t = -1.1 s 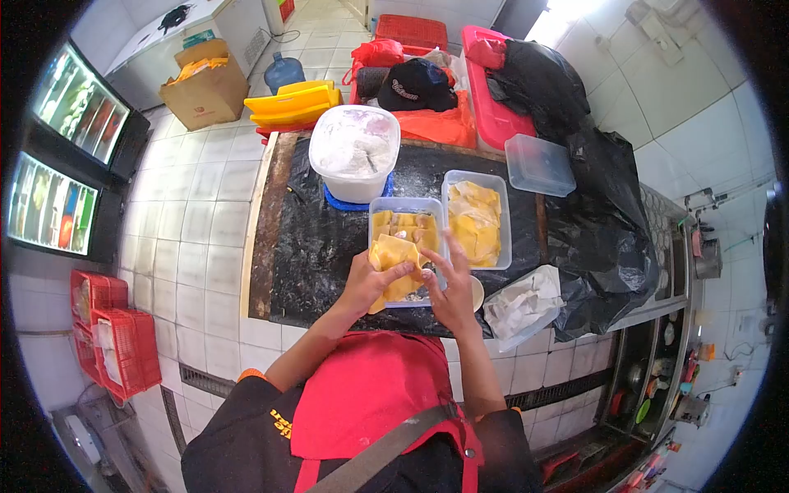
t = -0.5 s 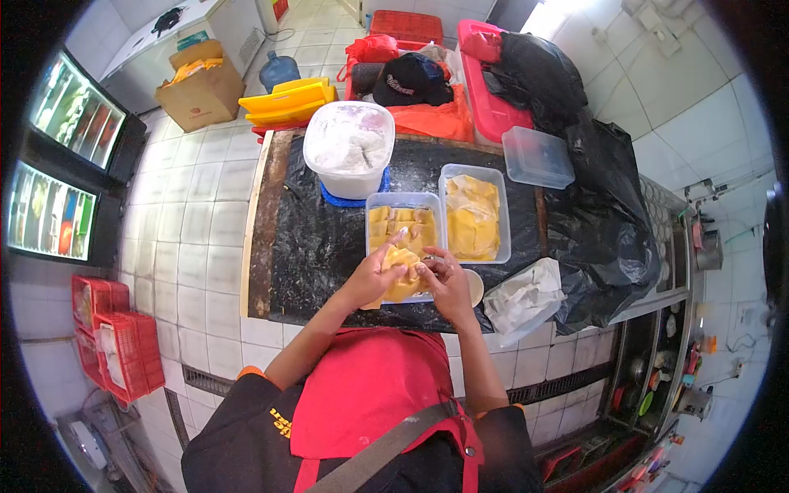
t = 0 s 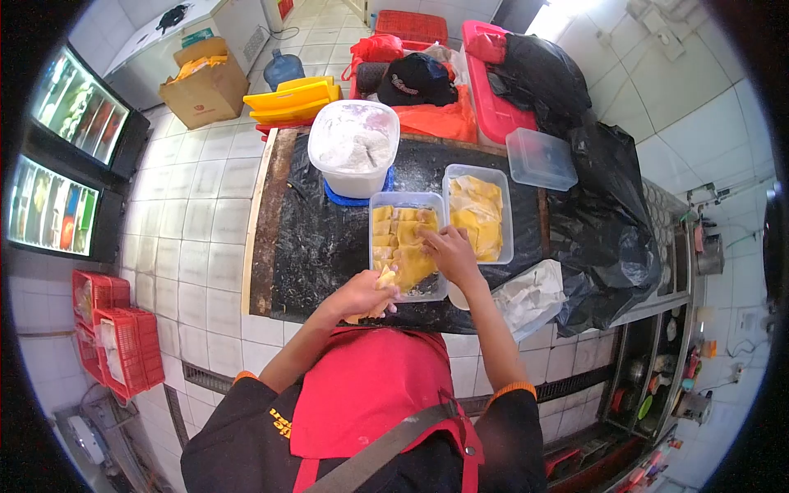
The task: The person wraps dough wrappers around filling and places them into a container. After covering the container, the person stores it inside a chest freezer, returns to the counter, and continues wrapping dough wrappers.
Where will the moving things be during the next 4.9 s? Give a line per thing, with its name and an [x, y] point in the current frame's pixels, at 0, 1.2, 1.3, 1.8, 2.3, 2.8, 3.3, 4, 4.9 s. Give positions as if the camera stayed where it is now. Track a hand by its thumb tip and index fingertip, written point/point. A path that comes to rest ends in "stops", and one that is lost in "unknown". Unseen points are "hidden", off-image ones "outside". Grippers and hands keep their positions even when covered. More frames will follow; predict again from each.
stack of yellow dough wrappers: [376, 293] [384, 255] [383, 255] [375, 249] [372, 252] [371, 255] [388, 291] [386, 282] [380, 263]
yellow dough wrapper: hidden [394, 255] [393, 255] [393, 245] [394, 259] [391, 262] [409, 290] [419, 262] [427, 264]
left hand: [400, 290]/[401, 282] [381, 238]/[404, 231] [379, 240]/[403, 235] [396, 250]/[397, 237] [395, 249]/[393, 240] [395, 258]/[393, 244] [414, 288]/[408, 251] [389, 256]/[402, 247] [378, 260]/[397, 241]
right hand: [426, 248]/[423, 233] [405, 264]/[401, 246] [402, 264]/[398, 248] [412, 259]/[422, 242] [455, 296]/[466, 285] [405, 270]/[408, 253] [421, 277]/[422, 262] [419, 249]/[421, 234] [398, 265]/[404, 252]

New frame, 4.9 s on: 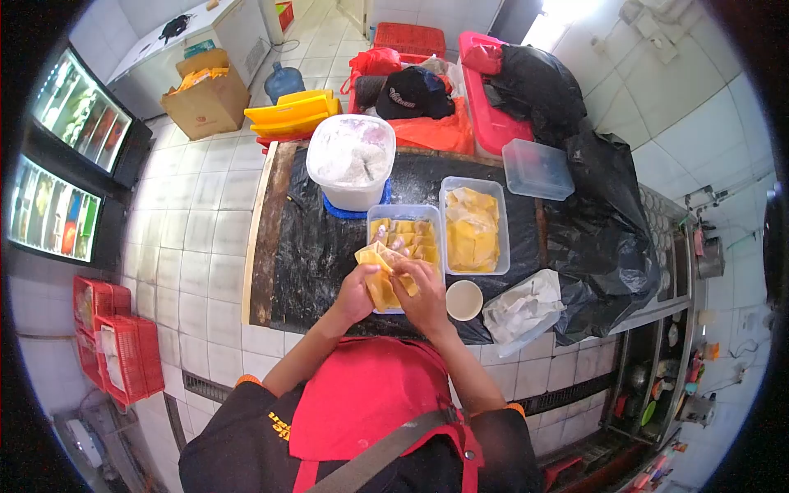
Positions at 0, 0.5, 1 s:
left hand: [374, 271]/[393, 253] [394, 263]/[393, 257] [399, 274]/[400, 266]
right hand: [395, 276]/[400, 263] [455, 311]/[465, 302] [411, 282]/[415, 259]

